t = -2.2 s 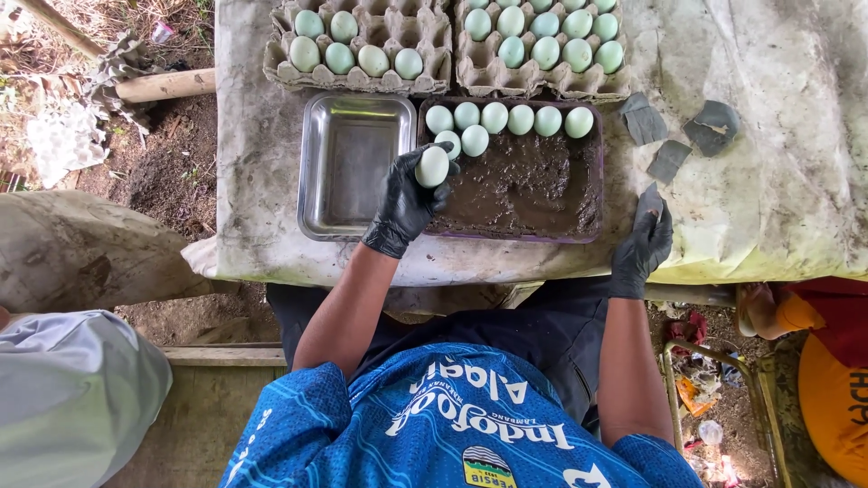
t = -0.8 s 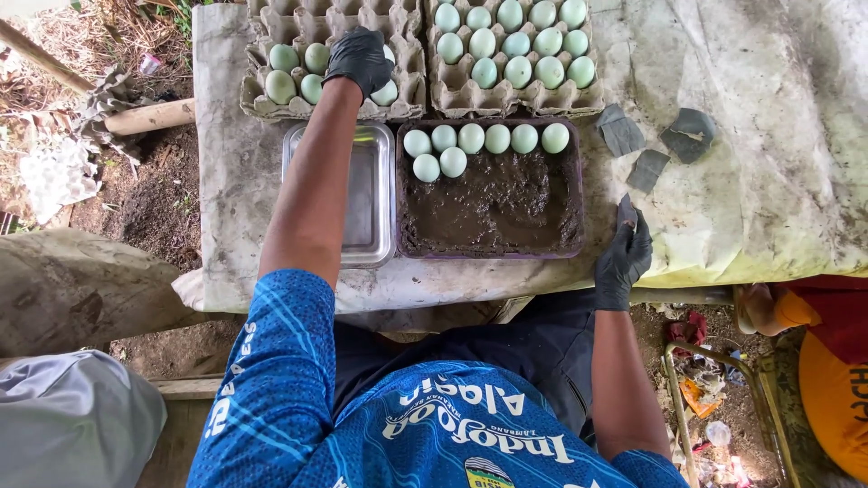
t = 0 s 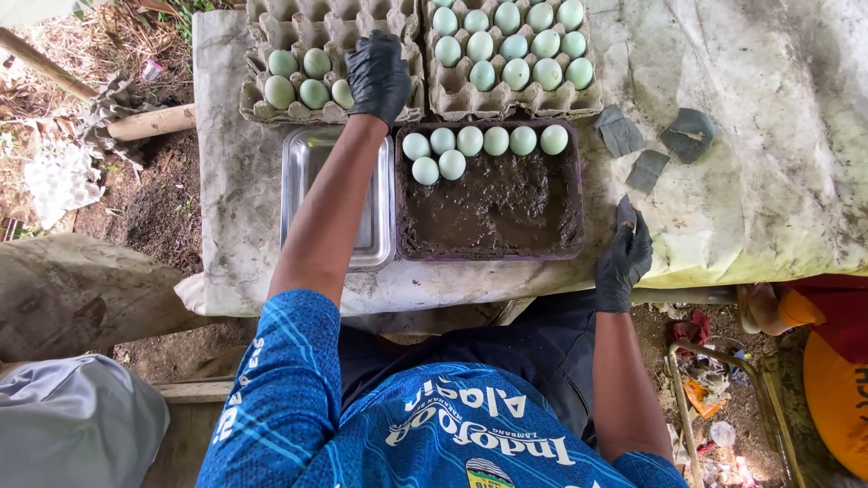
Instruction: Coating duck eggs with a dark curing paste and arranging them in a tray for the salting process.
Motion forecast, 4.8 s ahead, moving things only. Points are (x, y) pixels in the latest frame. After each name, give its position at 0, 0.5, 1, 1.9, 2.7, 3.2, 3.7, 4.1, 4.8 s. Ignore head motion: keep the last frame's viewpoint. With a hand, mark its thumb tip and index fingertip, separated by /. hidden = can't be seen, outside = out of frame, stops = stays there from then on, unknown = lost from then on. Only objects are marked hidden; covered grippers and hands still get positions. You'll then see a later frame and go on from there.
pale green duck egg: (316, 62) (319, 61) (321, 61) (315, 56) outside outside outside outside outside
left hand: (392, 64)/(393, 55) (323, 54)/(322, 44) (332, 69)/(322, 50) (327, 61)/(313, 51) unknown

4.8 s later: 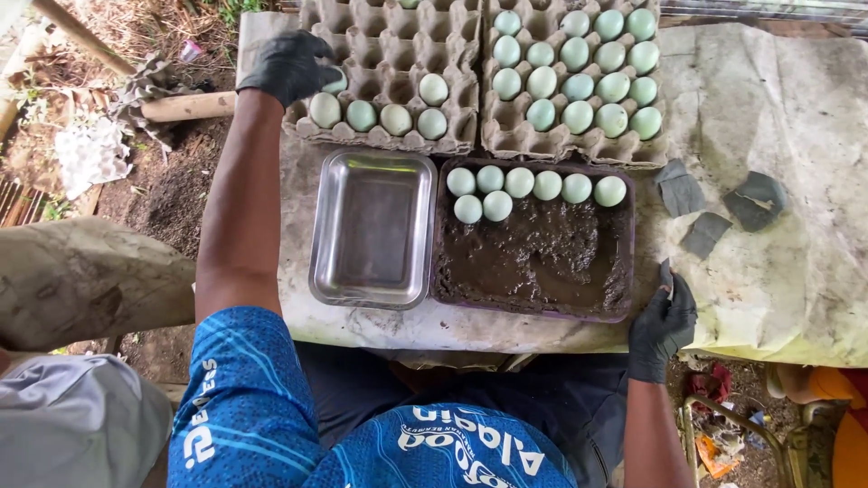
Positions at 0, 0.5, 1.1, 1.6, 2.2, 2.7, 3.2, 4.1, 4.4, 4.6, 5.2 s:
pale green duck egg: (332, 80) (336, 79) (328, 74) (314, 34) (332, 12) (387, 5) outside outside (405, 1) stops
left hand: (342, 76)/(334, 59) (346, 75)/(340, 60) (331, 77)/(332, 61) (293, 26)/(306, 21) outside outside outside outside (452, 38)/(439, 23) (430, 102)/(429, 89) (424, 100)/(441, 77)

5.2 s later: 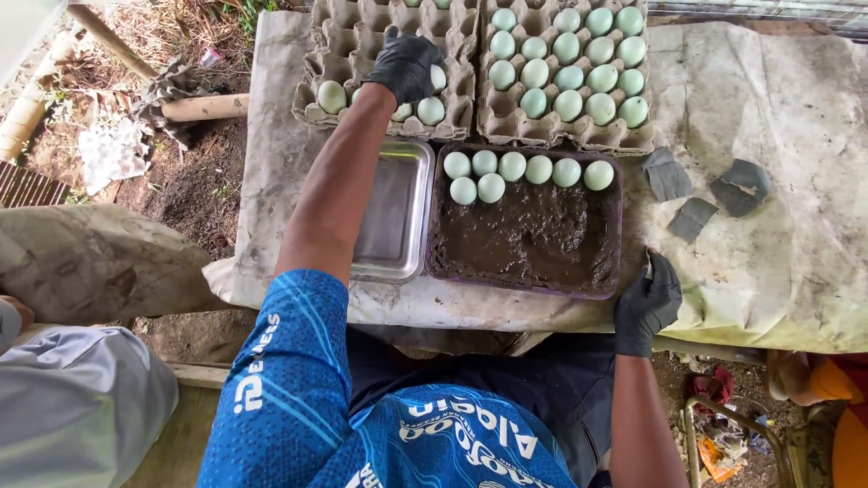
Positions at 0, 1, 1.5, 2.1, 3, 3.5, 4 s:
grey sandpaper piece: (647, 264) (639, 258) (636, 256) (635, 254) stops
left hand: (425, 86)/(442, 65) (461, 80)/(463, 61) (458, 92)/(458, 79) (526, 81)/(517, 82) (502, 17)/(491, 1) (550, 15)/(523, 4) (571, 19)/(551, 14)

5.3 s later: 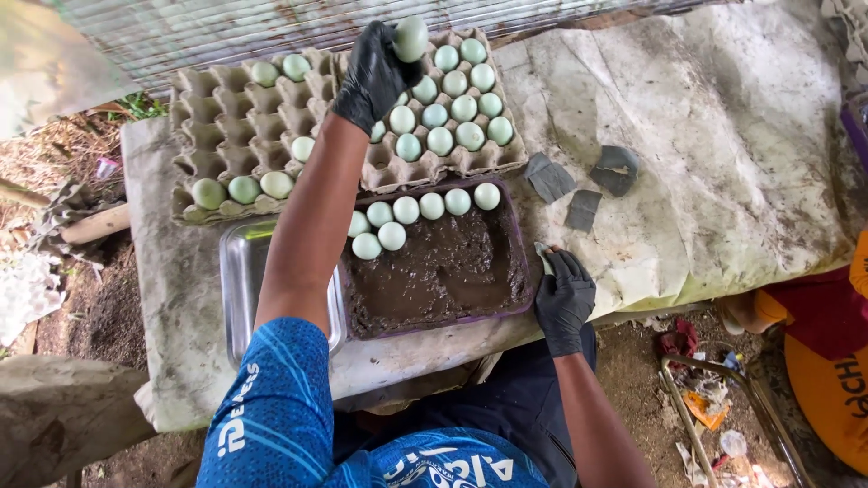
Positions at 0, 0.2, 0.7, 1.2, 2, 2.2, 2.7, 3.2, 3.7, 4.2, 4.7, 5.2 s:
pale grey-green duck egg: (410, 39) (390, 76) (373, 245) (416, 306) (413, 320) (405, 318) (387, 315) (392, 314) (396, 312) (401, 311) (388, 306) hidden
grey sandpaper piece: (542, 258) (539, 262) (570, 261) (403, 341) (411, 345) (415, 320) (435, 336) (402, 332) (395, 341) (388, 350) (400, 349) (407, 318)
left hand: (392, 30)/(401, 31) (367, 51)/(411, 60) (365, 218)/(384, 222) (404, 282)/(417, 296) (401, 297)/(418, 308) (431, 316)/(439, 317) (361, 292)/(396, 294) (407, 305)/(425, 304) (402, 300)/(419, 303) (380, 296)/(400, 303) (362, 278)/(398, 286) (408, 302)/(418, 302)
right hand: (549, 270)/(546, 249) (545, 274)/(539, 253) (571, 267)/(577, 260) (409, 359)/(401, 327) (411, 365)/(405, 324) (427, 332)/(405, 312) (440, 342)/(433, 324) (409, 350)/(399, 314) (405, 365)/(398, 323) (392, 380)/(388, 337) (406, 379)/(393, 344) (418, 334)/(403, 297)

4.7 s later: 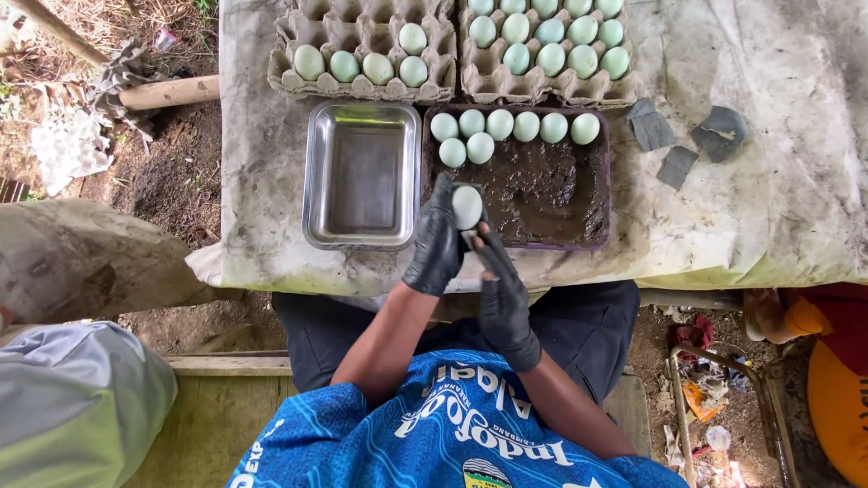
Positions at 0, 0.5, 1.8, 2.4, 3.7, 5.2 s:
pale grey-green duck egg: (465, 206) hidden hidden (469, 227) (469, 233) hidden
grey sandpaper piece: (481, 241) (502, 207) (495, 218) (475, 237) (473, 228) (473, 210)
left hand: (446, 173)/(478, 190) (490, 203)/(498, 206) (486, 215)/(490, 219) (455, 207)/(471, 212) (453, 213)/(471, 219) (484, 227)/(482, 214)
right hand: (484, 269)/(475, 236) (512, 223)/(500, 187) (499, 231)/(486, 196) (483, 262)/(481, 221) (481, 241)/(476, 199) (494, 226)/(483, 192)

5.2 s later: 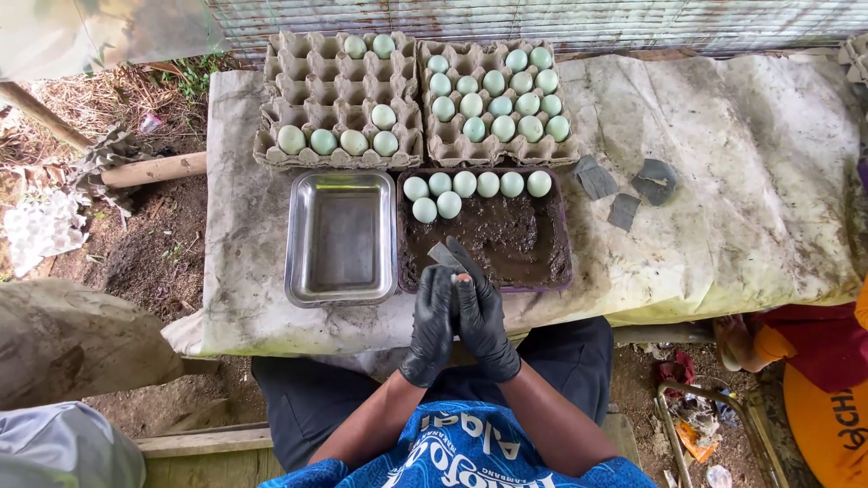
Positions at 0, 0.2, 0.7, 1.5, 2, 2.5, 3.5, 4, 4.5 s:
pale grey-green duck egg: hidden hidden (430, 276) (436, 281) (436, 279) (435, 277) (446, 296) (441, 282) (436, 270)
grey sandpaper piece: (445, 258) (445, 271) (439, 278) (447, 280) (446, 270) (453, 278) (461, 272) (445, 278) (443, 291)
left hand: (458, 274)/(455, 262) (431, 264)/(446, 271) (410, 250)/(427, 258) (415, 255)/(433, 262) (452, 271)/(448, 268) (407, 247)/(428, 253) (443, 264)/(448, 275) (427, 253)/(443, 254) (421, 259)/(440, 255)
right hand: (465, 270)/(452, 241) (453, 283)/(447, 251) (444, 303)/(441, 265) (452, 298)/(448, 260) (451, 282)/(438, 252) (451, 295)/(451, 260) (465, 283)/(455, 262) (449, 299)/(444, 265) (446, 309)/(437, 274)

